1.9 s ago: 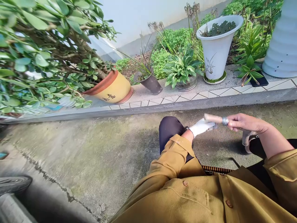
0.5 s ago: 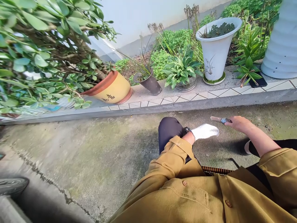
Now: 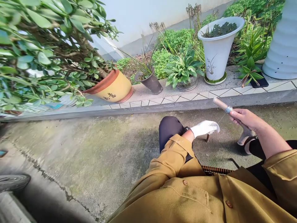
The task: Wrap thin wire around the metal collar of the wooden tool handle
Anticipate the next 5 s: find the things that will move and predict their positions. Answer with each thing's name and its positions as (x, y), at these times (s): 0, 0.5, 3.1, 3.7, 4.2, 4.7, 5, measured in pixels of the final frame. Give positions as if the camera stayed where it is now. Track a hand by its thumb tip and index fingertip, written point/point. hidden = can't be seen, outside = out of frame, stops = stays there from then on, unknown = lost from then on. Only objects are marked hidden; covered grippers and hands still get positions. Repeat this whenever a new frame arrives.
wooden tool handle with metal collar: (234, 115) (225, 137) (232, 116) (225, 135) (226, 114) (227, 112) (226, 105)
thin reddish-brown stick: (207, 138) (200, 142) (215, 137) (207, 131) (201, 131) (195, 130) (199, 129)
left hand: (218, 128)/(218, 132) (218, 130)/(216, 132) (218, 127)/(217, 130) (212, 123)/(214, 126) unknown
right hand: (227, 113)/(232, 120) (226, 141)/(231, 141) (227, 115)/(231, 121) (222, 136)/(226, 138) (222, 117)/(227, 118) (221, 116)/(227, 118) (221, 107)/(224, 109)

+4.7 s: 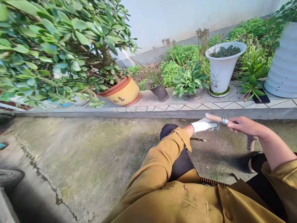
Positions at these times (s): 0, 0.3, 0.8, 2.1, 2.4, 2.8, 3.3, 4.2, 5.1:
wooden tool handle with metal collar: (231, 124) (229, 117) (226, 120) (232, 117) (232, 119) (227, 135) (239, 118) (245, 115) (242, 118)
thin metal wire: hidden hidden hidden (222, 119) (223, 121) (221, 131) (226, 122) (229, 123) (228, 124)
thin reddish-brown stick: (198, 139) (202, 138) (207, 136) (209, 135) (209, 145) (198, 138) (209, 141) (209, 146) (211, 141)
left hand: (220, 127)/(218, 130) (217, 132)/(217, 135) (218, 120)/(218, 123) (219, 123)/(220, 127) (220, 130)/(220, 134) (219, 127)/(219, 130) (224, 133)/(221, 136) (219, 129)/(222, 131) (223, 131)/(223, 129)
right hand: (225, 127)/(230, 130) (224, 119)/(227, 121) (222, 121)/(227, 126) (228, 115)/(231, 121) (225, 116)/(231, 121) (226, 138)/(230, 140) (233, 113)/(235, 119) (243, 111)/(241, 113) (234, 117)/(239, 115)

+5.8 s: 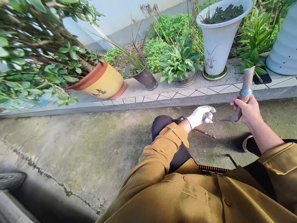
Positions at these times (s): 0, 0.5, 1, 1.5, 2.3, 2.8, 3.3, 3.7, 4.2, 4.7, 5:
wooden tool handle with metal collar: (244, 100) (244, 98) (235, 103) (221, 108) (220, 110) (222, 108) (220, 107) (219, 107) (223, 107) stops
thin metal wire: (222, 107) (223, 106) (218, 106) (215, 111) (214, 114) (214, 110) (213, 111) (213, 110) (215, 111) (214, 107) (214, 107)
thin reddish-brown stick: (205, 133) (204, 129) (203, 126) (205, 130) (203, 126) (205, 130) (204, 124) (205, 126) (205, 128) (203, 126) (202, 127)
left hand: (211, 109)/(214, 111) (213, 110)/(214, 110) (211, 110)/(213, 109) (212, 112)/(214, 110) (211, 113)/(215, 111) (212, 109)/(212, 110) (211, 108)/(210, 110) (211, 109)/(210, 110) (213, 111)/(211, 108) (212, 111)/(210, 104) (211, 111)/(211, 103)
right hand: (233, 101)/(241, 97) (233, 101)/(240, 97) (225, 105)/(232, 102) (216, 113)/(222, 109) (213, 113)/(217, 110) (212, 111)/(217, 108) (215, 113)/(218, 109) (216, 112)/(220, 110) (217, 110)/(221, 109) (215, 110)/(219, 108) (215, 109)/(219, 107)

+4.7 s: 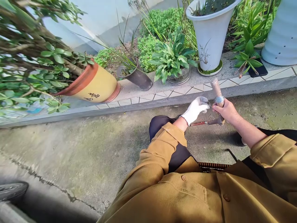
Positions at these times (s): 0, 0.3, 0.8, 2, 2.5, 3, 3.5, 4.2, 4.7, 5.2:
thin metal wire: (211, 104) (210, 103) (210, 109) (210, 107) (211, 109) (210, 106) (211, 105) (213, 103) (212, 106) (211, 111)
thin reddish-brown stick: (200, 123) (200, 124) (203, 125) (203, 126) (203, 123) (203, 126) (200, 126) (201, 123) (201, 124) (201, 133)
left hand: (209, 107)/(207, 101) (208, 108)/(208, 100) (209, 113)/(211, 103) (210, 108)/(209, 108) (209, 110)/(208, 109) (212, 105)/(207, 104) (211, 105)/(209, 104) (207, 106)/(210, 105) (208, 109)/(211, 109) (208, 112)/(209, 115)

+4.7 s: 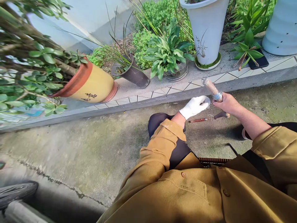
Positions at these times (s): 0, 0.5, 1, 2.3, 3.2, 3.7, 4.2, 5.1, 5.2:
wooden tool handle with metal collar: (219, 98) (216, 100) (218, 99) (219, 97) (229, 93) (230, 91) (229, 94) (243, 89) (234, 95)
thin metal wire: (211, 102) (210, 106) (212, 104) (210, 100) (212, 99) (215, 99) (216, 104) (221, 103) (220, 108)
thin reddish-brown stick: (200, 120) (200, 129) (202, 124) (202, 124) (201, 119) (202, 120) (203, 130) (210, 122) (212, 124)
left hand: (206, 105)/(210, 104) (207, 108)/(208, 111) (206, 108)/(209, 109) (205, 102)/(207, 102) (202, 100)/(204, 98) (208, 103)/(210, 103) (210, 114)/(210, 113) (210, 116)/(203, 120) (211, 121)/(204, 124)
right hand: (214, 103)/(215, 101) (213, 106)/(214, 103) (214, 106)/(216, 103) (213, 103)/(215, 101) (220, 99)/(224, 95) (220, 97)/(225, 93) (219, 99)/(225, 95) (237, 90)/(237, 94) (231, 98)/(234, 100)

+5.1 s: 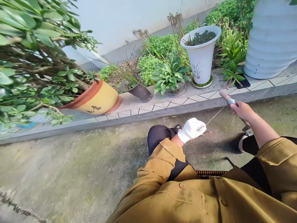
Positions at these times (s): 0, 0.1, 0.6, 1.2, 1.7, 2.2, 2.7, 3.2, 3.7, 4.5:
wooden tool handle with metal collar: (233, 104) (226, 109) (224, 147) (217, 119) (222, 135) (218, 127) (221, 115) (218, 136) (221, 121) hidden
thin metal wire: (215, 115) (214, 120) (209, 130) (213, 131) (216, 131) (215, 126) (215, 122) (210, 127) (212, 123) (214, 131)
thin reddish-brown stick: (207, 133) (208, 134) (195, 147) (203, 148) (203, 148) (202, 147) (207, 145) (192, 140) (199, 137) (197, 141)
left hand: (206, 127)/(200, 131) (208, 132)/(202, 135) (201, 122)/(202, 125) (215, 136)/(212, 139) (215, 130)/(213, 133) (214, 126)/(210, 131) (216, 135)/(217, 139) (206, 122)/(206, 124) (208, 123)/(208, 125) (213, 127)/(212, 129)
right hand: (228, 105)/(229, 108) (225, 111)/(227, 113) (231, 152)/(229, 149) (217, 121)/(218, 122) (224, 139)/(225, 140) (217, 130)/(208, 128) (217, 117)/(214, 111) (222, 141)/(216, 140) (220, 125)/(214, 117) unknown

